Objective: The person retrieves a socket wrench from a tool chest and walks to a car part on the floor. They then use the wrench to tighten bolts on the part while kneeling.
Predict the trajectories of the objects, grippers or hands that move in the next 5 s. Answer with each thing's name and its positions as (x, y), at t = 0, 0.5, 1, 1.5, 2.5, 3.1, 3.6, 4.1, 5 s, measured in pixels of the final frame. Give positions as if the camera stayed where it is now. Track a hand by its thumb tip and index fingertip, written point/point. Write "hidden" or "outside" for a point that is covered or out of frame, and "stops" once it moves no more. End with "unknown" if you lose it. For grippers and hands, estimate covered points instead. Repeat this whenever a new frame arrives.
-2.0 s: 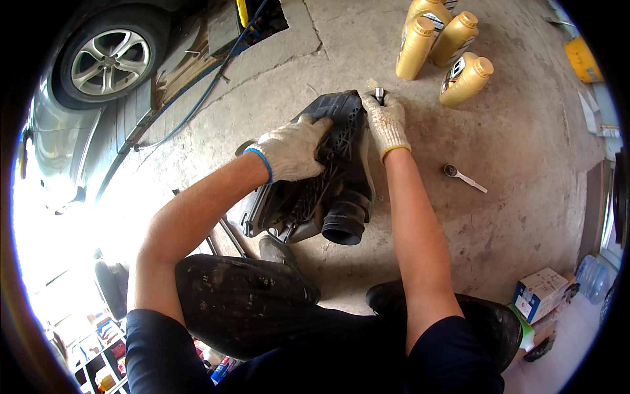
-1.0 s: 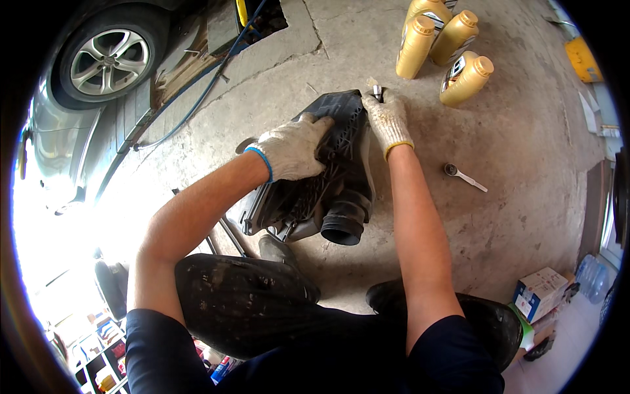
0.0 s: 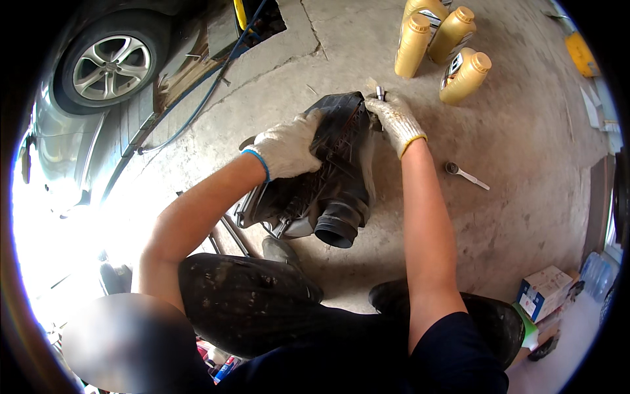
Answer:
black plastic air filter housing: (317, 169) (298, 151) (307, 155) (299, 156) (299, 157) (287, 145) (287, 147) (287, 147) (285, 152)
metal socket driver with bit: (380, 95) (401, 87) (386, 105) (386, 102) (390, 111) (371, 94) (369, 91) (361, 89) (364, 89)
left hand: (315, 163)/(313, 114) (278, 133)/(277, 115) (285, 142)/(280, 124) (282, 134)/(276, 123) (284, 135)/(276, 123) (268, 129)/(260, 121) (270, 126)/(263, 119) (270, 128)/(263, 123) (269, 128)/(261, 116)
right hand: (365, 101)/(366, 106) (386, 85)/(393, 90) (379, 106)/(383, 110) (381, 95)/(392, 101) (395, 102)/(397, 107) (371, 91)/(375, 91) (371, 86)/(378, 91) (360, 81)/(375, 84) (364, 82)/(375, 81)

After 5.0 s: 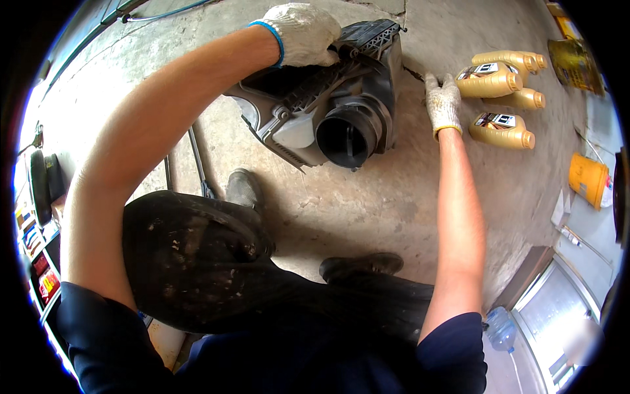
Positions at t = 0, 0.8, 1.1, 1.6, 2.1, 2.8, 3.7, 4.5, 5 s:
metal socket driver with bit: (420, 78) (420, 77) (423, 78) (419, 76) (411, 72) (415, 74) (400, 74) (391, 58) (389, 65)
right hand: (427, 74)/(433, 79) (429, 75)/(431, 73) (429, 74)/(437, 72) (431, 72)/(433, 73) (424, 69)/(429, 68) (427, 69)/(430, 68) (408, 77)/(408, 67) (387, 55)/(395, 56) (383, 61)/(393, 60)

